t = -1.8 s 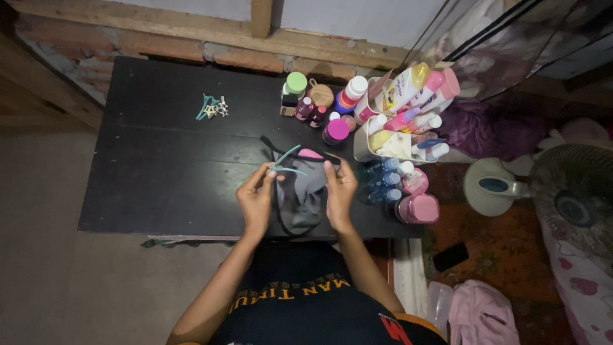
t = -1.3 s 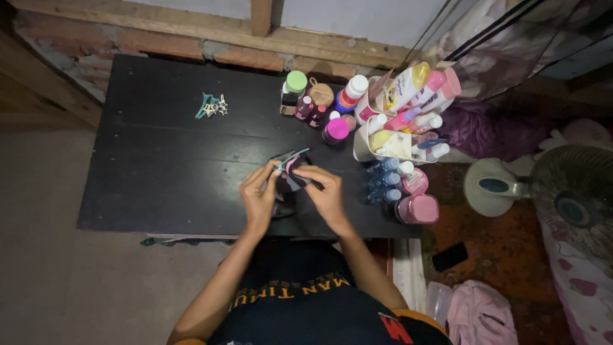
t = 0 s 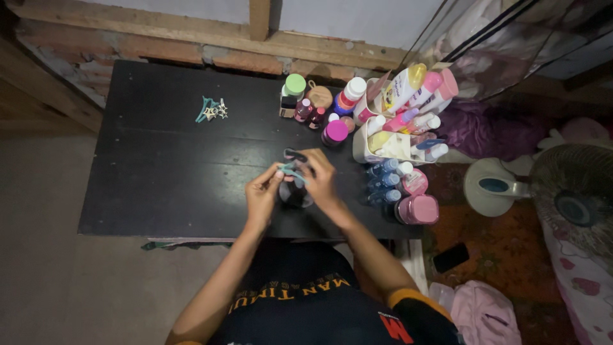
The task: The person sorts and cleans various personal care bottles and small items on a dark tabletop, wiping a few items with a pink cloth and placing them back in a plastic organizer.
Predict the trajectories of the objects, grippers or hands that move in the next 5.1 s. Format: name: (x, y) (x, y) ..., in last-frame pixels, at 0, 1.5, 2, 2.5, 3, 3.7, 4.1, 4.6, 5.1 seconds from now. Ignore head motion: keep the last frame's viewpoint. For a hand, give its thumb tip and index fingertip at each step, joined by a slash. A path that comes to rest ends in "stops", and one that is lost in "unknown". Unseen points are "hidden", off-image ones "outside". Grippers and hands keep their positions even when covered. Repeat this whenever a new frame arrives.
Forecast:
grey and pink cloth: (295, 184) (302, 191) (313, 184) (306, 194) (305, 183) (308, 184) (307, 191) stops
teal hair clip: (289, 171) (295, 175) (276, 154) (289, 169) (292, 167) (296, 178) (295, 172) (300, 178) (292, 178)
left hand: (282, 173)/(283, 163) (282, 174)/(281, 161) (267, 160)/(264, 150) (286, 174)/(284, 165) (284, 189)/(290, 170) (296, 182)/(296, 173) (292, 180)/(292, 170) (297, 187)/(297, 179) (293, 185)/(292, 172)
right hand: (298, 163)/(296, 154) (305, 172)/(298, 158) (337, 160)/(335, 153) (321, 173)/(318, 157) (310, 185)/(291, 183) (322, 187)/(304, 178) (317, 186)/(307, 170) (318, 176)/(310, 165) (315, 180)/(305, 166)

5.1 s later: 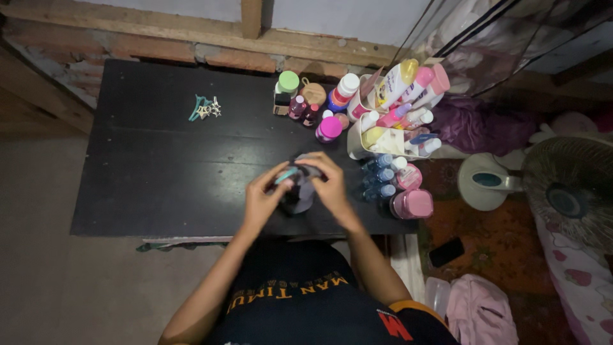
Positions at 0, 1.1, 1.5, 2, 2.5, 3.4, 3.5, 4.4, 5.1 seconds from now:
grey and pink cloth: (301, 190) (308, 183) (310, 181) (310, 181) (310, 181) (310, 181) (310, 181) (299, 186) (299, 184)
teal hair clip: (286, 175) (300, 168) (294, 169) (391, 142) stops
teal hair clip: (196, 107) (196, 107) (196, 107) (196, 107) (196, 107) (196, 107) (196, 107) (193, 114) (260, 162)
left hand: (288, 182)/(287, 169) (290, 181)/(293, 176) (288, 180)/(291, 176) (312, 174)/(315, 164) (272, 161)/(275, 154) (235, 142)/(234, 134) (224, 138)/(223, 130) (192, 124)/(188, 118) (251, 174)/(250, 170)
right hand: (310, 177)/(299, 162) (324, 170)/(313, 150) (306, 176)/(306, 160) (401, 135)/(405, 131) (415, 133)/(421, 131) (414, 162)/(409, 149) (416, 162)/(410, 150) (309, 188)/(302, 180) (305, 199)/(309, 186)

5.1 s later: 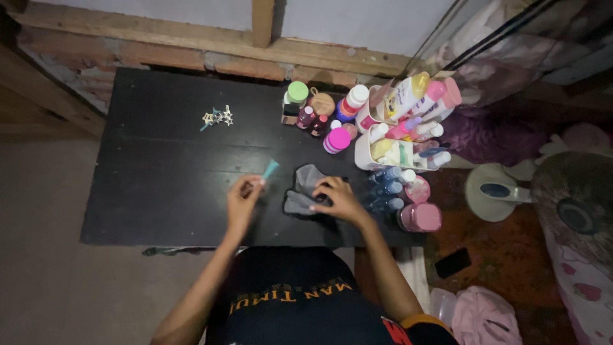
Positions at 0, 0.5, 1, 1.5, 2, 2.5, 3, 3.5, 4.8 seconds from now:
grey and pink cloth: (306, 193) (317, 194) (313, 204) (310, 209) (318, 201) (314, 209) (310, 202) (318, 200) (315, 209)
teal hair clip: (269, 171) (305, 184) (307, 196) (304, 196) (308, 191) (315, 182) (318, 185) (317, 186) (313, 189)
left hand: (260, 182)/(259, 179) (297, 194)/(296, 191) (299, 200)/(300, 196) (298, 197)/(299, 193) (297, 193)/(297, 191) (308, 199)/(310, 184) (312, 204)/(304, 190) (313, 196)/(310, 186) (302, 194)/(304, 182)
right hand: (313, 208)/(317, 196) (322, 186)/(327, 178) (328, 185)/(317, 189) (327, 190)/(322, 185) (337, 185)/(334, 174) (315, 194)/(317, 194) (316, 191)/(315, 186) (330, 181)/(327, 174) (330, 190)/(333, 185)

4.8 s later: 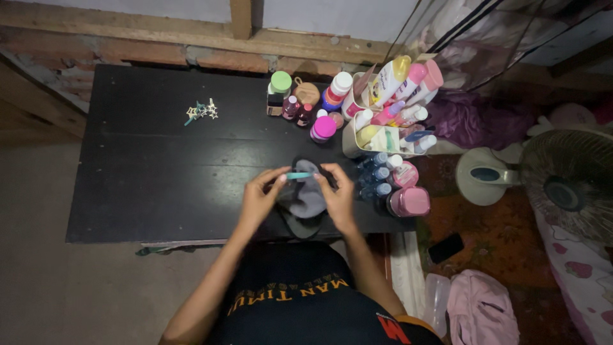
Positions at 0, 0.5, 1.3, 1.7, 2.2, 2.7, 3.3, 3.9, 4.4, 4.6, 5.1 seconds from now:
grey and pink cloth: (303, 196) (305, 199) (310, 191) (307, 189) (309, 187) (319, 192) (288, 199) (290, 200) (295, 200) (296, 200) (307, 195)
teal hair clip: (298, 175) (296, 179) (293, 178) (290, 185) (295, 177) (287, 171) (288, 158) (285, 160) (256, 147) (263, 152) (276, 165)
left hand: (287, 180)/(288, 168) (285, 185)/(284, 173) (281, 183)/(281, 175) (281, 183)/(281, 175) (282, 182)/(283, 173) (276, 176)/(277, 167) (275, 162)/(278, 154) (268, 160)/(269, 150) (245, 151)/(245, 141) (250, 159)/(248, 148) (276, 172)/(270, 155)
right hand: (314, 175)/(317, 170) (315, 178)/(317, 171) (326, 164)/(327, 158) (301, 181)/(297, 171) (320, 168)/(322, 162) (345, 178)/(346, 172) (286, 197)/(285, 179) (297, 172)/(292, 162) (304, 179)/(303, 169) (302, 183)/(300, 165) (282, 167)/(273, 151)

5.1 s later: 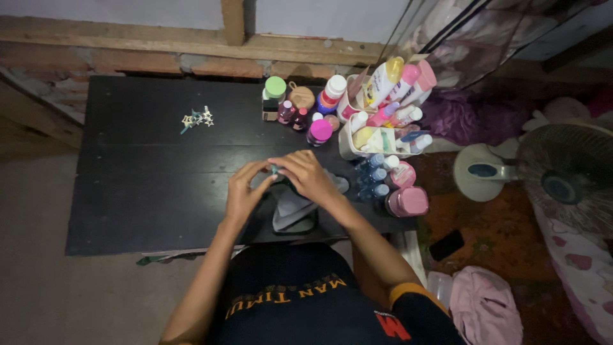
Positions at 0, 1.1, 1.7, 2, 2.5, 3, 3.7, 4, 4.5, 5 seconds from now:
teal hair clip: (274, 171) (401, 137) (388, 147) stops
teal hair clip: (191, 122) (191, 122) (194, 123) (189, 122) (263, 180) (258, 175) (250, 172) (274, 178) (288, 176) (287, 171)
left hand: (274, 178)/(267, 161) (207, 143)/(194, 126) (194, 136)/(191, 132) (187, 137)/(184, 132) (250, 191)/(251, 182) (264, 186)/(262, 178) (252, 185)/(255, 180) (267, 189)/(268, 181) (276, 191)/(276, 179) (271, 176)/(271, 167)
right hand: (280, 173)/(270, 157) (403, 153)/(402, 140) (402, 153)/(399, 143) (394, 148)/(390, 136) (271, 174)/(265, 160) (273, 186)/(270, 179) (317, 174)/(319, 170) (300, 176)/(300, 173) (295, 175)/(297, 174) (295, 173)/(295, 168)

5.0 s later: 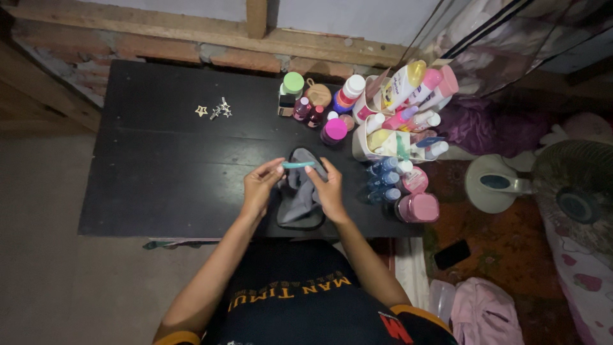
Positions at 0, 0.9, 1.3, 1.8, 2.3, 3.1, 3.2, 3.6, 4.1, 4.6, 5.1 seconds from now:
grey and pink cloth: (301, 192) (291, 187) (295, 186) (280, 195) (282, 195) (323, 178) (318, 177) (296, 180) (295, 181) (303, 183) (297, 181)
teal hair clip: (297, 165) (292, 161) (292, 160) (296, 160) (304, 161) (283, 163) (280, 161) (283, 165) (284, 163) (285, 165) (289, 179)
left hand: (281, 169)/(282, 160) (280, 168)/(279, 164) (280, 173)/(280, 165) (285, 168)/(286, 165) (293, 170)/(291, 166) (275, 167)/(273, 155) (276, 165)/(274, 153) (279, 164)/(279, 156) (280, 167)/(286, 153) (287, 174)/(287, 160) (287, 183)/(289, 178)
right hand: (306, 168)/(307, 163) (299, 183)/(297, 171) (304, 182)/(297, 169) (292, 200)/(282, 184) (294, 202)/(283, 184) (333, 163)/(329, 153) (324, 167)/(322, 157) (300, 194)/(292, 176) (302, 191)/(290, 178) (303, 184)/(305, 167) (310, 178)/(299, 161)

